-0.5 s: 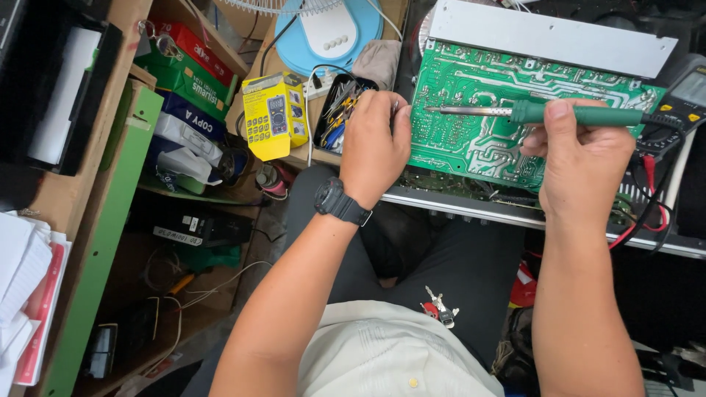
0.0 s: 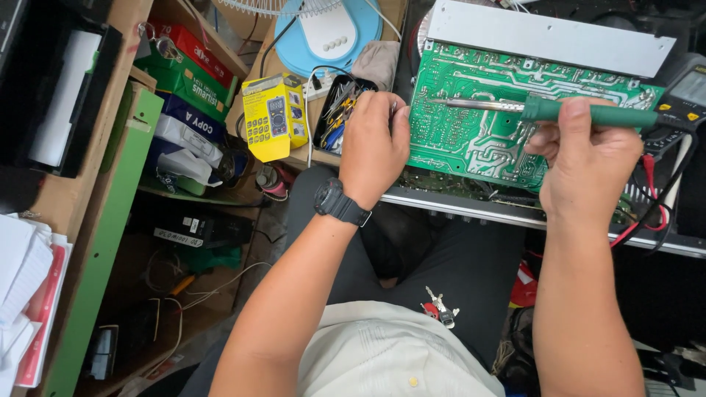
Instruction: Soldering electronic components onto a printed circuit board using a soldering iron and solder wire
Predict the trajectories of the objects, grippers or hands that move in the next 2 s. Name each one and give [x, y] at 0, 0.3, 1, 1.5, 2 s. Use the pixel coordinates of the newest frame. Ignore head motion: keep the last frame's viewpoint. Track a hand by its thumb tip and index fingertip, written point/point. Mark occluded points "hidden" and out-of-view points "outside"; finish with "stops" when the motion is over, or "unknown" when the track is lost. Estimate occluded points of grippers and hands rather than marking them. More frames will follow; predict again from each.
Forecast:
green-handled soldering iron: [544, 109] [552, 110] [571, 140] stops
left hand: [402, 110]/[399, 114] [402, 111]/[399, 115] [420, 115]/[422, 109] stops
right hand: [573, 96]/[557, 118] [583, 98]/[568, 113] [605, 137]/[595, 142] [597, 137]/[589, 143] [598, 135]/[589, 142]

